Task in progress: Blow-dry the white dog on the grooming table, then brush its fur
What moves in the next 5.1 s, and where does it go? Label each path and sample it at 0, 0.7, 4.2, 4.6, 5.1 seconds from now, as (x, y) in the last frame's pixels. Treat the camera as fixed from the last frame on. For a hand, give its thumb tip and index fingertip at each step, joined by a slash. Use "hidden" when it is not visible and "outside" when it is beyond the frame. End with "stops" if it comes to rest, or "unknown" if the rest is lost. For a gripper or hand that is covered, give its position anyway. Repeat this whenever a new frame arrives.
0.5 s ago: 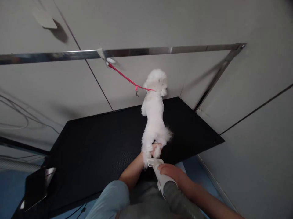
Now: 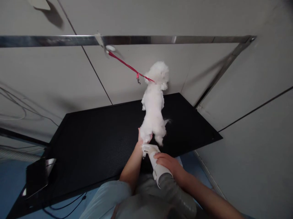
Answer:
white dryer nozzle with gray hose: (158, 165) (159, 170) (139, 122) (147, 157) (153, 161)
small white dog: (153, 108) (157, 103) (139, 115) (147, 111) (155, 116)
left hand: (149, 129)/(151, 133) (152, 135)/(151, 138) (127, 157)/(127, 171) (136, 149)/(136, 161) (142, 140)/(142, 151)
right hand: (158, 169)/(155, 166) (160, 174)/(156, 172) (138, 127)/(135, 121) (146, 166)/(143, 162) (153, 179)/(154, 163)

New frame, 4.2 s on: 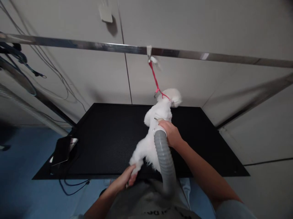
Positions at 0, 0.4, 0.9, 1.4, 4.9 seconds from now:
white dryer nozzle with gray hose: (160, 131) (164, 170) (167, 176) (167, 194) (125, 152)
small white dog: (157, 122) (166, 120) (172, 128) (183, 140) (195, 126)
left hand: (137, 160)/(133, 174) (146, 155)/(144, 167) (154, 148)/(151, 159) (159, 154)/(156, 159) (126, 151)/(128, 147)
right hand: (157, 135)/(155, 128) (161, 180)/(159, 175) (164, 197)/(169, 180) (167, 204)/(166, 197) (129, 164)/(126, 152)

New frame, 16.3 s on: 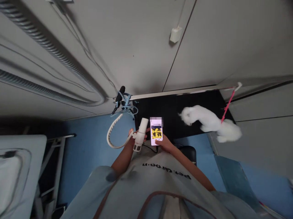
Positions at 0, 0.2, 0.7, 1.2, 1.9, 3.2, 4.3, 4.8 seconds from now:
black smartphone: (157, 131) (157, 135) (158, 143) (159, 145) (161, 146) hidden hidden (144, 132)
white hair dryer with curved neck holder: (141, 134) (142, 139) (143, 152) (145, 154) (147, 156) (140, 154) (97, 191) (134, 195)
left hand: (134, 127)/(147, 128) (134, 132)/(149, 132) (133, 143)/(149, 143) (135, 149)/(151, 147) (137, 150)/(152, 149) (131, 149)/(146, 147) (85, 191)/(96, 175) unknown
right hand: (154, 143)/(154, 136) (157, 147)/(156, 141) (162, 149)/(158, 149) (163, 152)/(159, 152) (165, 149)/(162, 149) unknown

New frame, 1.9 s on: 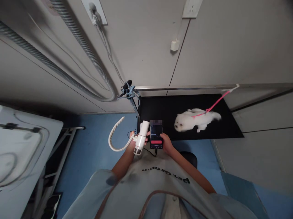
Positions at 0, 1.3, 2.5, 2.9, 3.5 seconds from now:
black smartphone: (156, 134) hidden hidden (144, 128) (144, 128)
white hair dryer with curved neck holder: (141, 137) (136, 137) (89, 180) (120, 179) (167, 177)
left hand: (134, 131)/(147, 133) (129, 131)/(142, 132) (86, 159)/(96, 153) unknown

